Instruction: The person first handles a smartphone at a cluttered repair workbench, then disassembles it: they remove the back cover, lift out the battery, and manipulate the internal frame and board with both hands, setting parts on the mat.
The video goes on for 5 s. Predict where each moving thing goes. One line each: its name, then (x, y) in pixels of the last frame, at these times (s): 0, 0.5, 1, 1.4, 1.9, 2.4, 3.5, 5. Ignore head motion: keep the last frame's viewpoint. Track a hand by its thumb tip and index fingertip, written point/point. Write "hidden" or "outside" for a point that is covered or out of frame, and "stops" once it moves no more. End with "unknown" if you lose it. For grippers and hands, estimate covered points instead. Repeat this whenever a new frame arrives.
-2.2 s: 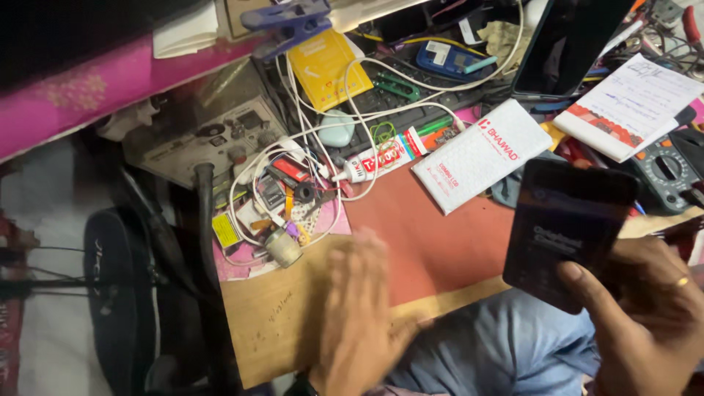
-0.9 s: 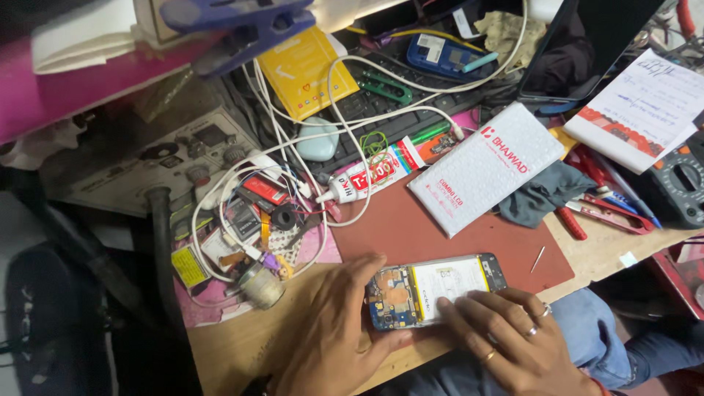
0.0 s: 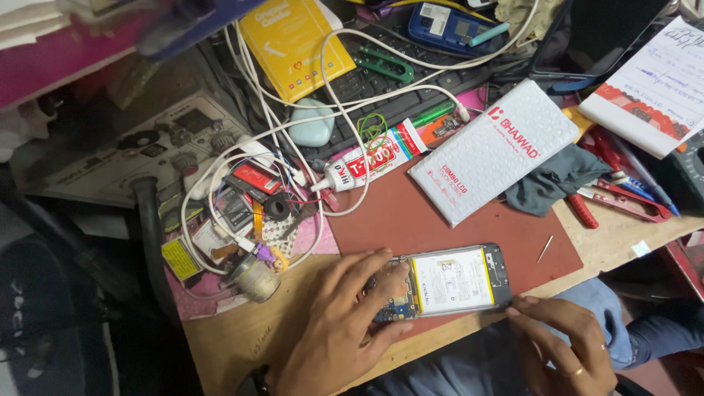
white bubble-wrap pouch: (493, 152) (493, 152) (493, 152) (493, 152) (493, 152) (484, 155) (457, 185) (401, 279)
black phone back cover: hidden hidden hidden hidden hidden hidden (527, 164) (504, 194)
left hand: (409, 328)/(404, 271) (412, 330)/(403, 261) (396, 330)/(370, 248) (393, 328)/(367, 250) (389, 324)/(381, 260) (405, 313)/(388, 249) (411, 227)/(421, 142) (381, 244)/(410, 206)
right hand: (520, 325)/(518, 309) (511, 320)/(516, 307) (574, 280)/(585, 263) (591, 267)/(599, 257) (581, 246)/(595, 232) (526, 140)/(562, 113) (540, 160)/(539, 162) (577, 199)/(583, 187)

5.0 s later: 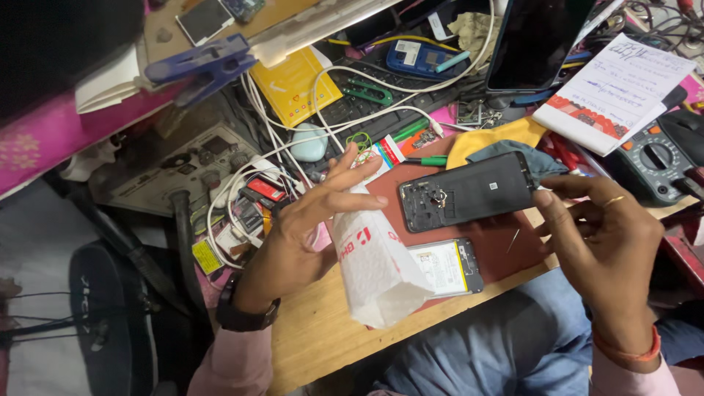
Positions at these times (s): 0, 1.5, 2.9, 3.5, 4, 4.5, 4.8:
white bubble-wrap pouch: (374, 262) (365, 128) stops
black plastic motherboard cover: (419, 205) (430, 206) (403, 244) (402, 246) (335, 248) (337, 277) (327, 278)
left hand: (365, 239)/(381, 203) (365, 224)/(345, 179) (392, 281)/(382, 214) (393, 283)/(382, 217) (342, 287)/(308, 227) (333, 309)/(320, 256) (321, 320)/(308, 251)
right hand: (543, 196)/(549, 185) (438, 222)/(434, 174) (440, 265)/(443, 247) (439, 276)/(451, 230) (449, 274)/(449, 262) (595, 217)/(603, 211) (586, 193)/(600, 181)

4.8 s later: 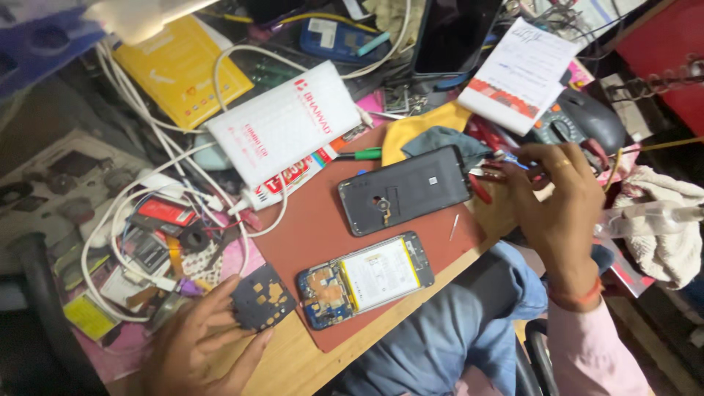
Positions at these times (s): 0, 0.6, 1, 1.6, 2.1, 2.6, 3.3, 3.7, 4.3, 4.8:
black plastic motherboard cover: (263, 298) (253, 293) (312, 340) (318, 339) (316, 339) (311, 333) (346, 354) stops
red-handled screwdriver: hidden (559, 170) (421, 254) (356, 260) (351, 260) hidden hidden hidden hidden hidden
left hand: (264, 348)/(235, 272) (269, 332)/(216, 289) (312, 365)/(281, 327) (319, 368)/(291, 325) (315, 367)/(289, 324) (312, 363)/(286, 321) (337, 364)/(329, 284) (342, 354)/(328, 277) (338, 357)/(324, 270) (337, 355)/(320, 271)
right hand: (504, 170)/(514, 158) (558, 195)/(574, 186) (421, 270)/(439, 232) (366, 267)/(363, 248) (357, 269)/(348, 250) (344, 291)/(324, 270) (342, 278)/(322, 262) (350, 271)/(334, 254) (361, 274)/(333, 263) (356, 260)/(348, 253)

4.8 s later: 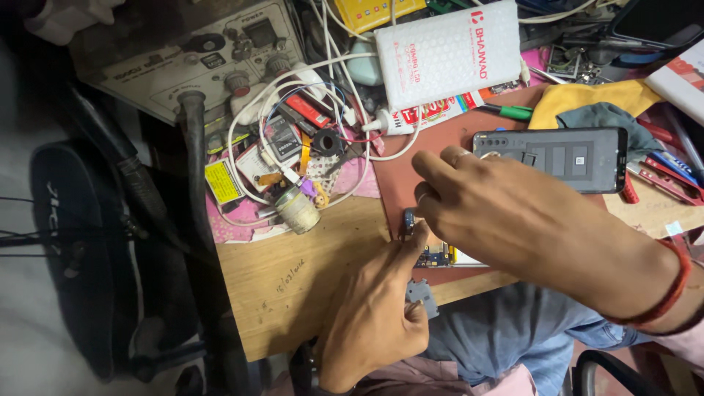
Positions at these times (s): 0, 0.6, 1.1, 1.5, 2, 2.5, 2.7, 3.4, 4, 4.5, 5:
black plastic motherboard cover: (419, 298) (420, 300) (419, 300) (418, 302) (417, 302) (419, 301) (417, 303) (423, 239) stops
red-handled screwdriver: hidden hidden (414, 203) (404, 218) (410, 204) (403, 222) (405, 200) (504, 263) (475, 287) (475, 270) (465, 242)
left hand: (410, 301)/(419, 217) (411, 305)/(418, 208) (410, 304)/(428, 220) (405, 309)/(421, 224) (404, 309)/(418, 223) (406, 308)/(420, 221) (405, 310)/(421, 231) (404, 249)/(401, 212) (408, 272)/(401, 222) (412, 273)/(410, 229) (408, 269)/(421, 238)
right hand: (462, 217)/(455, 209) (462, 233)/(458, 218) (424, 218)/(422, 195) (427, 229)/(423, 201) (425, 220)/(424, 190) (431, 223)/(422, 202) (431, 206)/(426, 184) (486, 267)/(452, 206) (481, 293)/(440, 221) (472, 282)/(440, 216) (450, 270)/(444, 218)

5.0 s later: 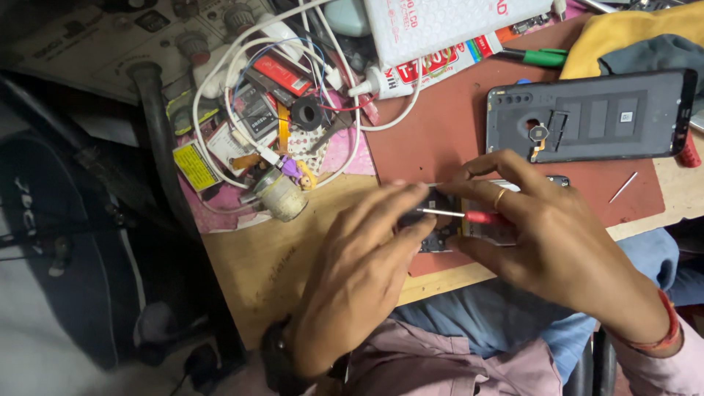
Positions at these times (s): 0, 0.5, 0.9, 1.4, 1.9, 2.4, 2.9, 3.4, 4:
red-handled screwdriver: (476, 218) (473, 217) (471, 253) (457, 236) (454, 235) (455, 238) (488, 298) (469, 273) (482, 291)
left hand: (411, 250)/(425, 216) (416, 245)/(426, 211) (415, 260)/(432, 214) (419, 264)/(432, 226) (419, 267)/(430, 230) (416, 260)/(428, 225) (399, 254)/(442, 211) (420, 248)/(440, 197) (428, 264)/(427, 183)
right hand: (459, 248)/(452, 191) (450, 246)/(447, 187) (460, 268)/(451, 205) (465, 267)/(435, 193) (464, 268)/(434, 199) (463, 272)/(442, 205) (487, 304)/(469, 259) (468, 293)/(456, 242) (446, 298)/(452, 241)

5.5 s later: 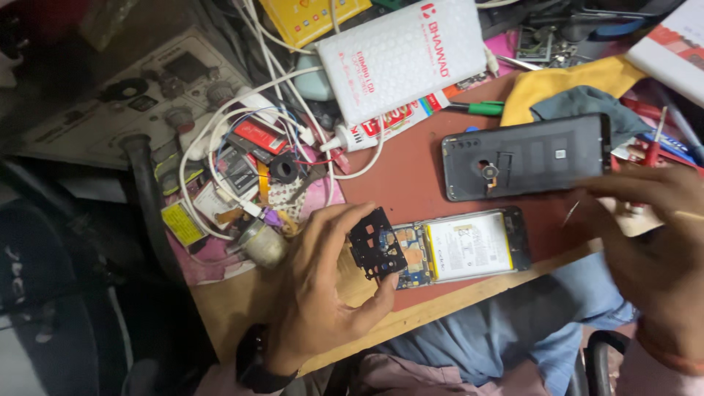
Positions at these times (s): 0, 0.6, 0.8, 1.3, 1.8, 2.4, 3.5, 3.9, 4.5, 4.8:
black plastic motherboard cover: (376, 243) (392, 253) (392, 252) (394, 250) (404, 259) (407, 258) (389, 337) (391, 336) stops
round fingerprint sensor with flex cable: (488, 176) (499, 194) (503, 200) (462, 249) (446, 255) (444, 248) (410, 256) stops
left hand: (388, 274)/(367, 202) (402, 287)/(386, 211) (403, 285)/(385, 211) (402, 285)/(386, 210) (409, 297)/(400, 221) (413, 295)/(402, 223) (384, 366)/(423, 282) stops
right hand: (584, 204)/(593, 181) (514, 188)/(509, 174) (533, 201)/(525, 187) (494, 266)/(483, 252) (477, 259)/(463, 252) (473, 252)/(457, 242) (432, 273)/(411, 255) (433, 271)/(410, 253) (432, 269)/(412, 246) (429, 274)/(412, 249)

